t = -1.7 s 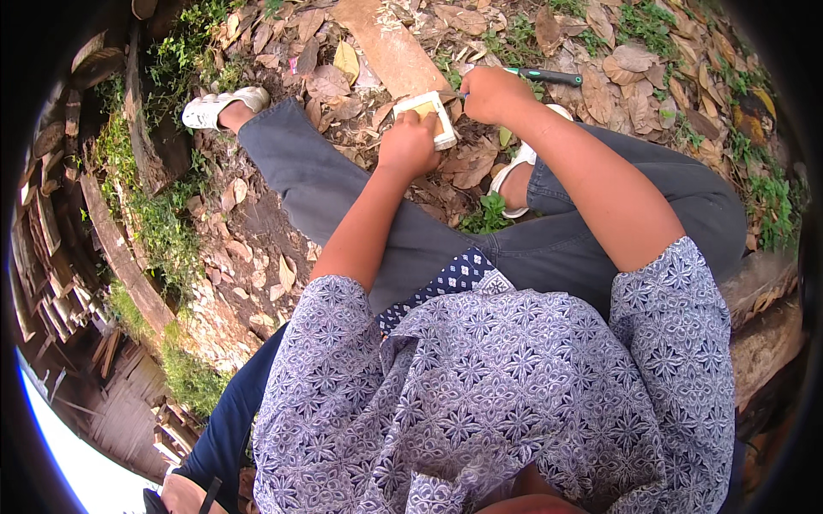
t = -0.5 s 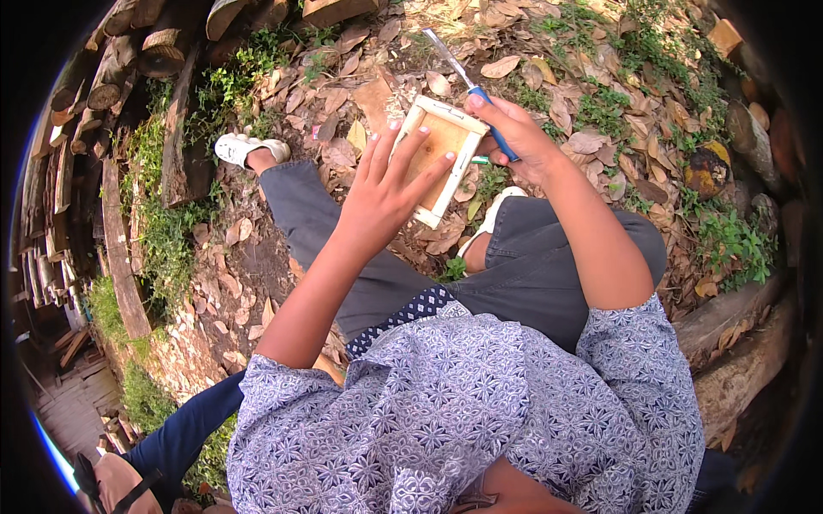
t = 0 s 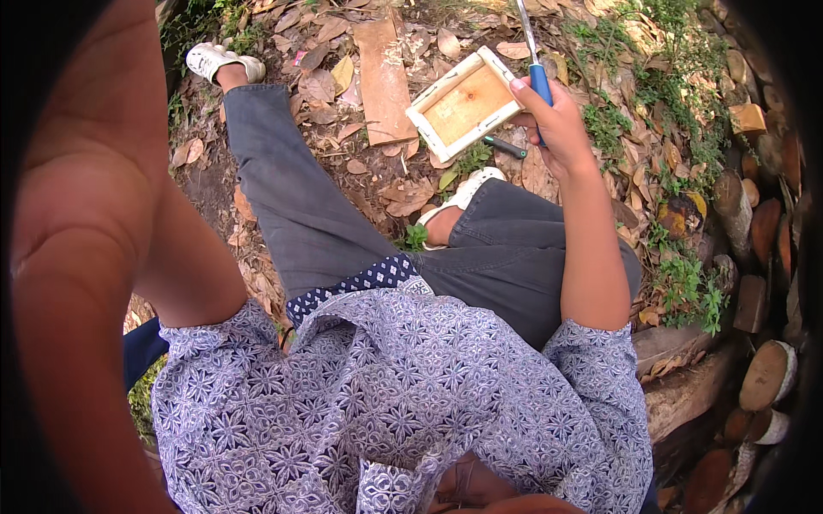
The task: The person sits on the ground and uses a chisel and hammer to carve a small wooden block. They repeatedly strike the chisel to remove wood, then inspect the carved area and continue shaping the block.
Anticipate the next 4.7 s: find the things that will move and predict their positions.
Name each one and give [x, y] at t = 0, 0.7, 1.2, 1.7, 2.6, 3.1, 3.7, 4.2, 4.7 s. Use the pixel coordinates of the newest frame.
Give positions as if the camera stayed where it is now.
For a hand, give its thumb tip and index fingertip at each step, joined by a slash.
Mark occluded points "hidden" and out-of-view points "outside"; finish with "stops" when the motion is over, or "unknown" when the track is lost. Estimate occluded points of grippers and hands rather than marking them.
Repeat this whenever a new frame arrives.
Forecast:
small hollowed wooden block: [467, 104] [439, 120] [387, 113] [392, 115] stops
blue-handled chisel: [535, 62] [499, 79] [449, 128] [410, 146] stops
right hand: [516, 82]/[519, 86] [480, 98]/[484, 101] [460, 147]/[460, 131] [417, 164]/[417, 145] [425, 161]/[424, 143] [424, 159]/[420, 139] [427, 167]/[424, 146] [422, 161]/[420, 141] [420, 166]/[417, 147]

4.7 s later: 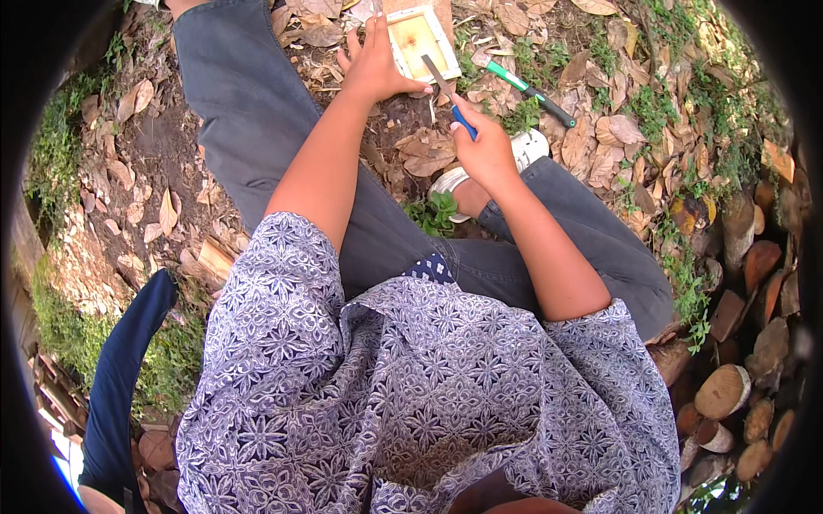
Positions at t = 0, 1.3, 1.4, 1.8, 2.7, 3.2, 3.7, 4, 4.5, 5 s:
blue-handled chisel: [451, 99] [447, 66] [450, 80] [457, 87] [450, 61] [450, 69] [458, 62] [458, 67] [445, 45] [447, 65]
right hand: [457, 122]/[453, 94] [452, 95]/[449, 67] [456, 103]/[451, 74] [459, 107]/[457, 79] [456, 90]/[454, 62] [455, 93]/[454, 65] [460, 84]/[457, 59] [463, 86]/[458, 59] [453, 71]/[450, 46] [455, 86]/[450, 58]

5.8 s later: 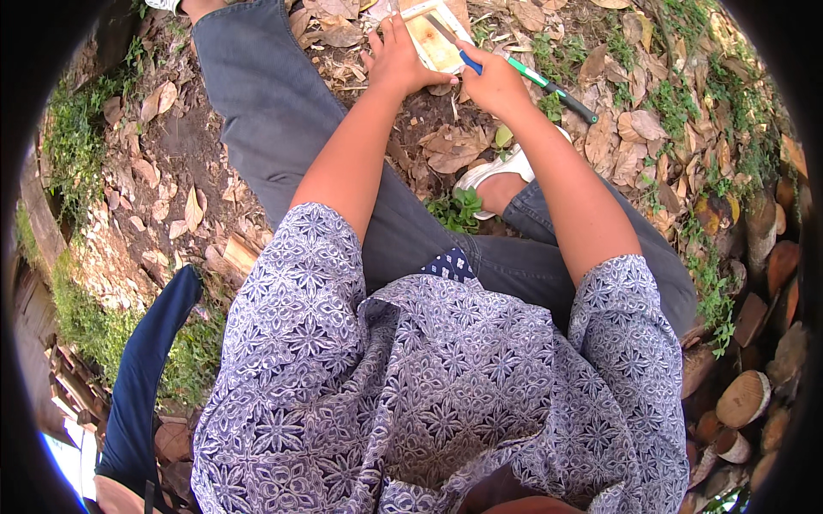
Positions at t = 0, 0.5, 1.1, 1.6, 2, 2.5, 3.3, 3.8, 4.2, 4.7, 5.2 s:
blue-handled chisel: [455, 45] [461, 66] [448, 57] [447, 64] [437, 51] [450, 70] [448, 64] [430, 53] [445, 56] [457, 84] [459, 88]
right hand: [466, 72]/[459, 46] [467, 86]/[460, 59] [461, 82]/[451, 56] [453, 87]/[445, 61] [450, 81]/[442, 57] [463, 89]/[451, 62] [457, 83]/[447, 58] [443, 81]/[435, 56] [456, 85]/[448, 59] [473, 107]/[459, 81] [469, 111]/[456, 84]

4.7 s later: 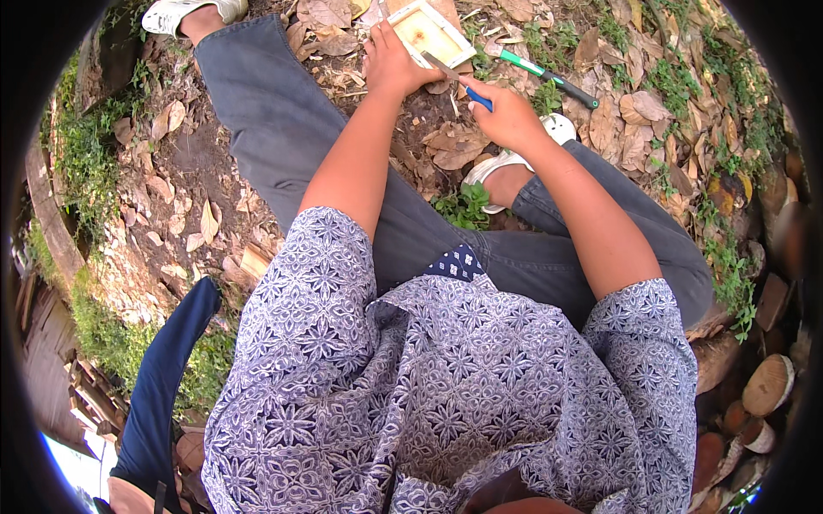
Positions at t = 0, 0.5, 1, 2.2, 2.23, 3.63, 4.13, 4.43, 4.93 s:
blue-handled chisel: [459, 81] [461, 85] [465, 88] [449, 71] [444, 65] [443, 55] [438, 59] [435, 55] [456, 76]
right hand: [476, 102]/[461, 78] [473, 106]/[458, 81] [475, 111]/[463, 82] [461, 86]/[450, 72] [459, 83]/[448, 68] [457, 77]/[445, 60] [448, 80]/[443, 62] [443, 76]/[437, 54] [460, 91]/[451, 69]

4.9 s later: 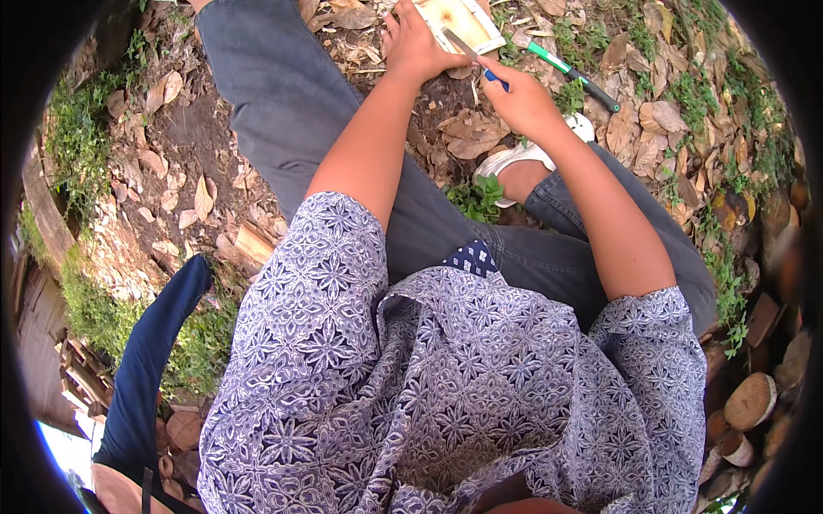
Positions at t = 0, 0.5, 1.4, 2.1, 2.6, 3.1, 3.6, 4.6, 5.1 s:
small hollowed wooden block: [458, 23] [454, 17] [454, 20] [457, 21] [454, 14] [450, 11] [437, 21] [429, 26] [437, 16]
blue-handled chisel: [477, 60] [448, 32] [488, 68] [466, 39] [460, 25] [660, 93] [675, 116] [642, 114] [561, 90]
left hand: [464, 55]/outside [454, 56]/outside [465, 57]/outside [471, 58]/outside [467, 56]/outside outside [423, 58]/[458, 38] [402, 22]/[388, 6] [436, 44]/[395, 27]
right hand: [481, 77]/[472, 53] [460, 55]/[452, 31] [500, 91]/[489, 61] [479, 57]/[468, 38] [472, 42]/[462, 24] [670, 142]/[658, 98] [682, 158]/[675, 103] [655, 153]/[642, 105] [576, 111]/[556, 80]

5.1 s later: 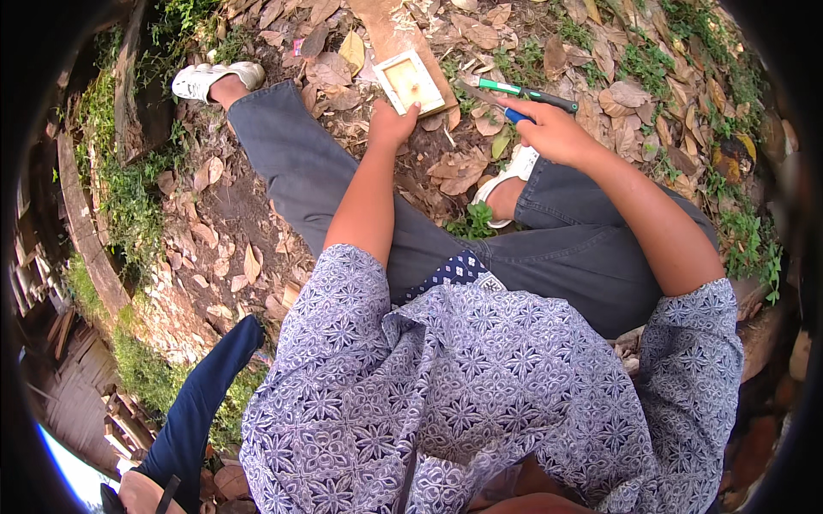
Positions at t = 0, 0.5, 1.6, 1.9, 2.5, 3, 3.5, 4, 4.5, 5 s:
blue-handled chisel: [502, 108] [444, 113] [448, 107] [446, 106] [430, 94] [425, 101] [427, 84] [426, 86] [451, 99] [445, 90]
left hand: [415, 108]/[381, 102] [434, 111]/[378, 87] [429, 105]/[376, 85] [428, 103]/[375, 84] [427, 109]/[378, 86] [435, 110]/[378, 90] [443, 107]/[382, 89] [440, 105]/[381, 91] [446, 98]/[391, 78] [449, 99]/[390, 78]
right hand: [517, 119]/[497, 102] [454, 131]/[449, 115] [453, 120]/[449, 105] [453, 121]/[448, 105] [441, 108]/[434, 94] [435, 114]/[429, 100] [437, 96]/[430, 84] [435, 96]/[429, 85] [456, 110]/[453, 98] [449, 104]/[446, 90]

